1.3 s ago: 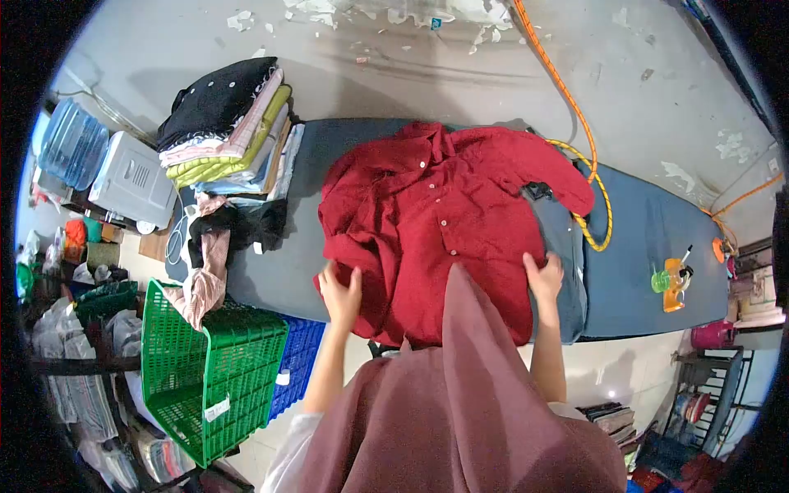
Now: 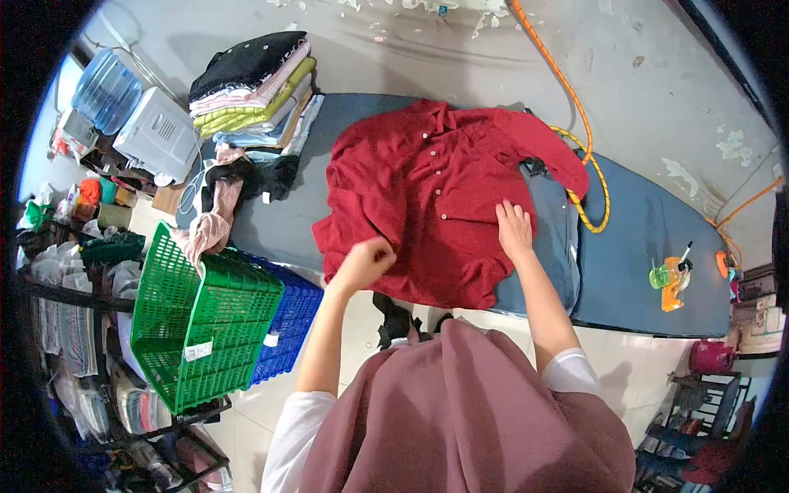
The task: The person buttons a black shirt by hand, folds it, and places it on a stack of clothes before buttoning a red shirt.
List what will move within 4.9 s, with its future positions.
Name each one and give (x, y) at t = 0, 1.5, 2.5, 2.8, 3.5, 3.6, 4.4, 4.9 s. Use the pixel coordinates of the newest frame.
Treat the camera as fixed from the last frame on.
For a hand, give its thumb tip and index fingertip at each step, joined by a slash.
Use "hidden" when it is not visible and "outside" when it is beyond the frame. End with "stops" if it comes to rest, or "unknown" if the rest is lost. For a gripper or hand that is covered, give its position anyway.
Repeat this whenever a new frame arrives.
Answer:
red button-up shirt: (429, 203) (435, 197) (440, 208) (437, 206) (438, 191) (437, 186) (426, 184) (428, 186)
left hand: (391, 259)/(388, 256) (355, 297)/(357, 301) (377, 253)/(366, 246) (394, 264)/(389, 255) (428, 211)/(424, 195) (428, 198)/(424, 178) (416, 181)/(411, 180) (421, 175)/(417, 178)
right hand: (504, 222)/(500, 207) (504, 242)/(508, 246) (499, 248)/(517, 235) (497, 261)/(506, 256) (468, 243)/(474, 241) (468, 242)/(471, 241) (434, 163)/(436, 159) (434, 179)/(439, 180)

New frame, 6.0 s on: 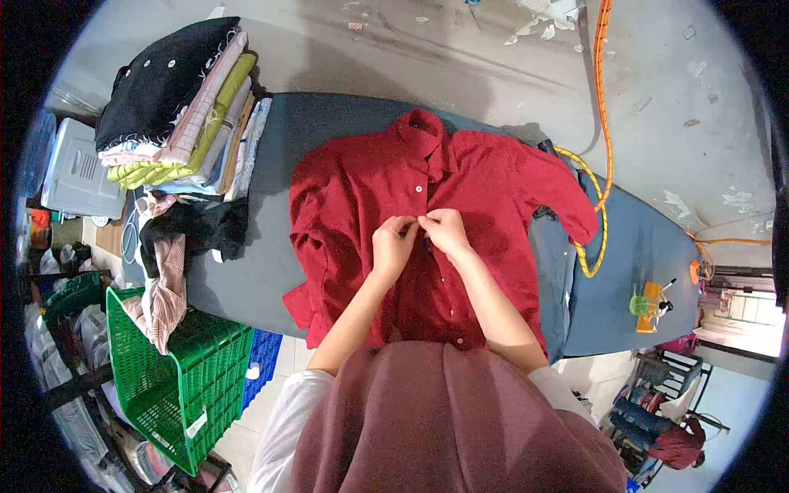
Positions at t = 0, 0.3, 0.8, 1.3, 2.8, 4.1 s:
left hand: (414, 224)/(412, 220) (415, 228)/(413, 223) (409, 174)/(404, 189) (396, 141)/(397, 142) (408, 252)/(403, 245) (415, 260)/(412, 258)
right hand: (419, 217)/(422, 227) (422, 218)/(419, 224) (419, 221)/(423, 224) (422, 217)/(426, 225) (431, 255)/(434, 249) (422, 254)/(421, 262)

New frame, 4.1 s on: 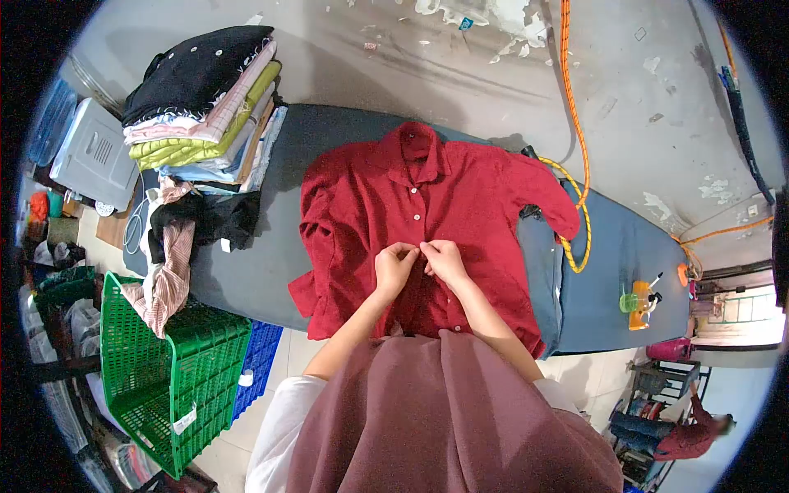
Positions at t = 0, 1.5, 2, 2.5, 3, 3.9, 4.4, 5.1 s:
left hand: (414, 251)/(412, 250) (419, 247)/(418, 245) (420, 245)/(415, 245) (415, 248)/(413, 245) (417, 286)/(410, 270) (417, 287)/(414, 282) stops
right hand: (421, 246)/(419, 254) (428, 247)/(425, 251) (423, 249)/(423, 252) (423, 251)/(425, 249) (432, 273)/(434, 271) (423, 282)/(427, 282) (422, 279)/(422, 283) (423, 275)/(421, 287)

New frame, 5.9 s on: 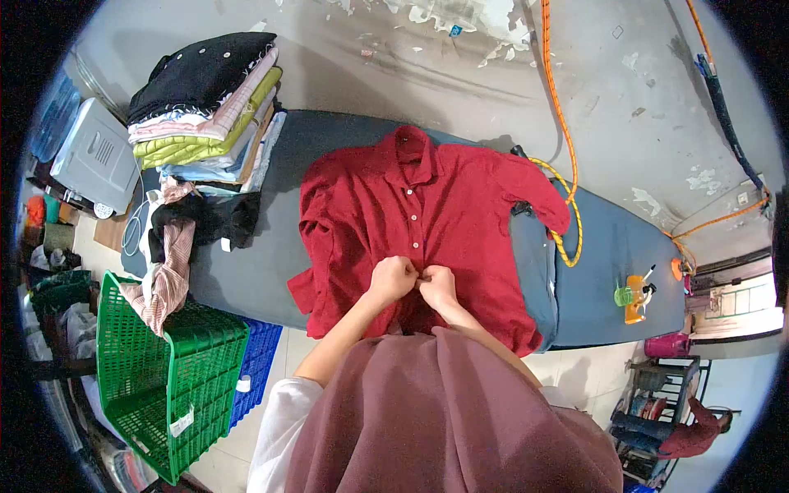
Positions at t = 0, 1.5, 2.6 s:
red button-up shirt: (415, 230) (414, 237) (420, 250)
left hand: (415, 274)/(409, 271) (403, 311)/(399, 306) (415, 309)/(413, 307)
right hand: (417, 281)/(422, 279) (431, 304)/(435, 300) (423, 306)/(424, 310)

